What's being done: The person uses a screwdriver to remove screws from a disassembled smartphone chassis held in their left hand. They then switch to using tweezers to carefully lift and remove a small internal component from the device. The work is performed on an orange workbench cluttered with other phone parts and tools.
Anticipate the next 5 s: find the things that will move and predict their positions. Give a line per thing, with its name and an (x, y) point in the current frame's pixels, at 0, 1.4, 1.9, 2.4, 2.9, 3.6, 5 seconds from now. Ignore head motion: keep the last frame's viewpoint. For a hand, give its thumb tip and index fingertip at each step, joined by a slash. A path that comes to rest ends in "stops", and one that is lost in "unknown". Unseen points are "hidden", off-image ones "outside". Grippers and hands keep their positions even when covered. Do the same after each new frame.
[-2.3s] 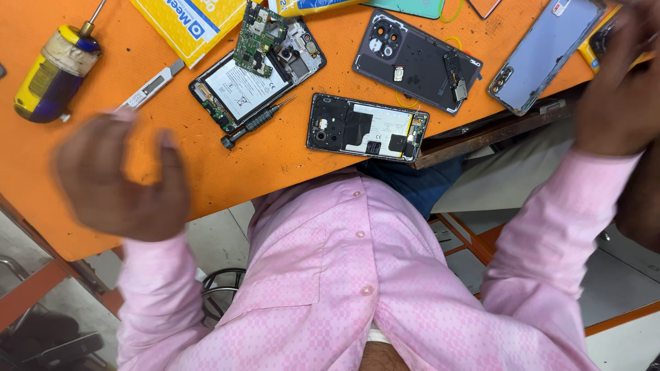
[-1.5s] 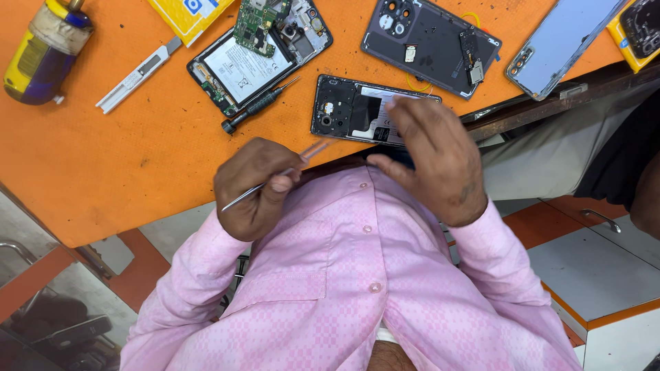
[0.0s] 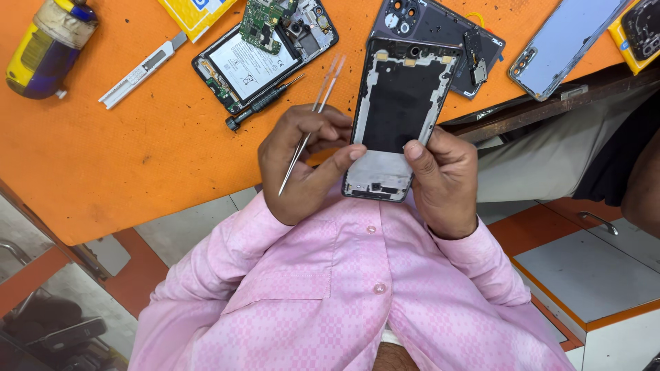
black smartphone chassis: (400, 120) (375, 135) stops
metal tweezers: (311, 126) (279, 151) (266, 183) (272, 194) (278, 194) (265, 188) (305, 174)
left hand: (356, 150)/(329, 132) (299, 144)/(298, 118) (292, 165)/(287, 157) (297, 174)/(290, 167) (305, 165)/(300, 161) (302, 162)/(295, 152) (312, 156)/(311, 138)
right hand: (411, 144)/(395, 140) (359, 156)/(344, 138) stops

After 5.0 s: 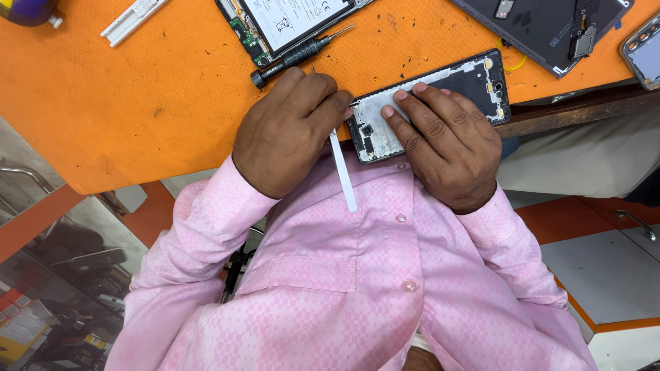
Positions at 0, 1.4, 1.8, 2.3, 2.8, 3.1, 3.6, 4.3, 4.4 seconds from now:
metal tweezers: (334, 142) (365, 127) (321, 126) (277, 137) (294, 138) (331, 122) (391, 92) (420, 82) (430, 80)
left hand: (344, 121)/(347, 99) (336, 112)/(337, 102) (344, 98)/(350, 81) (323, 122)/(314, 114) (331, 127)/(330, 121) (364, 116)/(369, 105) (424, 90)/(426, 78) (447, 79)/(449, 72) (460, 75)/(461, 66)

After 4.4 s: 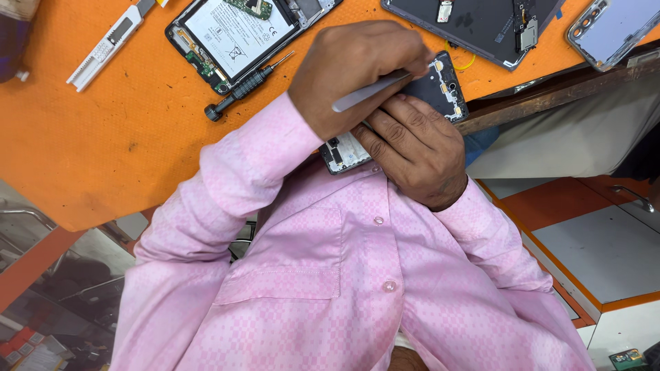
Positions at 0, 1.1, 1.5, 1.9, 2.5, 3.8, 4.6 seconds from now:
black smartphone chassis: (392, 111) (382, 114) (384, 114) (385, 127) (388, 167) (397, 162) (399, 162)
metal tweezers: (384, 83) (257, 165) (252, 158) (225, 160) (264, 148) (305, 147) (305, 157)
left hand: (411, 76)/(410, 67) (296, 154)/(288, 144) (298, 136)/(287, 126) (279, 126)/(265, 126) (311, 127)/(301, 118) (336, 129)/(336, 120) (342, 130)/(340, 113)
right hand: (369, 139)/(354, 120) (365, 138)/(346, 117) (367, 138)/(348, 116) (366, 153)/(352, 139) (396, 209)/(383, 193) (399, 200)/(398, 192) (401, 202)/(399, 193)

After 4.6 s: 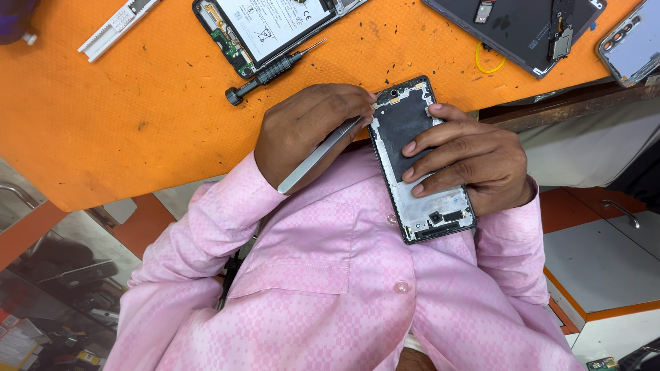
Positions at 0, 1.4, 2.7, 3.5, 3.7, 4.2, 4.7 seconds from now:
black smartphone chassis: (421, 160) (421, 159) (421, 159) (431, 156) (435, 154) stops
metal tweezers: (326, 147) (327, 129) (341, 116) (320, 122) (321, 133) (350, 136) (355, 131)
left hand: (367, 122)/(369, 104) (366, 112)/(368, 98) (385, 105)/(378, 95) (359, 100)/(354, 91) (354, 108)/(347, 94) (389, 113)/(382, 100) (393, 110)/(386, 99)
right hand: (419, 201)/(419, 192) (419, 200)/(419, 192) (420, 199)/(420, 192) (431, 192)/(433, 186) (438, 185)/(439, 182) stops

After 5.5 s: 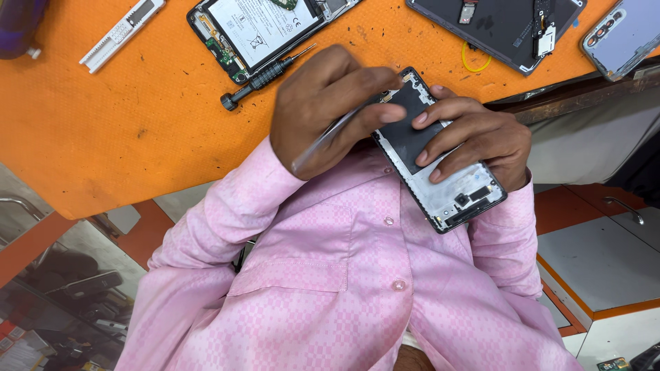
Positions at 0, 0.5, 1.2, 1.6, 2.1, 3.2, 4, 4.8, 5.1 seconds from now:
black smartphone chassis: (433, 150) (490, 111) (433, 97) (417, 110) (410, 113) stops
metal tweezers: (339, 125) (388, 98) (427, 108) (350, 131) (297, 128) (267, 152) (264, 146) (272, 144) (315, 129)
left hand: (397, 115)/(386, 87) (429, 146)/(419, 97) (410, 139)/(420, 129) (393, 179)/(388, 106) (325, 108)/(323, 89) (310, 139)/(313, 131) (314, 131)/(303, 124) (324, 128)/(313, 122) (355, 116)/(347, 107)
right hand: (438, 177)/(438, 174) (472, 127)/(495, 105) (462, 105)/(483, 92) (429, 121)/(424, 114) (421, 121)/(404, 109) stops

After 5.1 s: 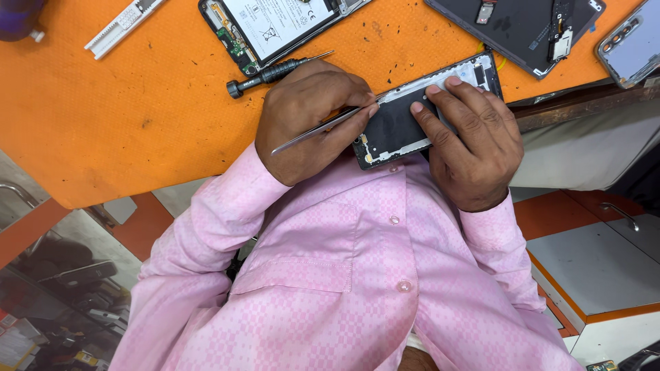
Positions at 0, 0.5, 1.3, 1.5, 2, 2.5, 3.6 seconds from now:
black smartphone chassis: (422, 109) (421, 111) (421, 112) (420, 110) (421, 109) (415, 108) (409, 117)
metal tweezers: (327, 125) (374, 102) (395, 83) (425, 68) (383, 90) (264, 113) (269, 103)
left hand: (369, 112)/(361, 103) (413, 92)/(402, 84) (426, 82)/(419, 75) (455, 66)/(449, 57) (417, 87)/(405, 77) (283, 125)/(266, 109) outside

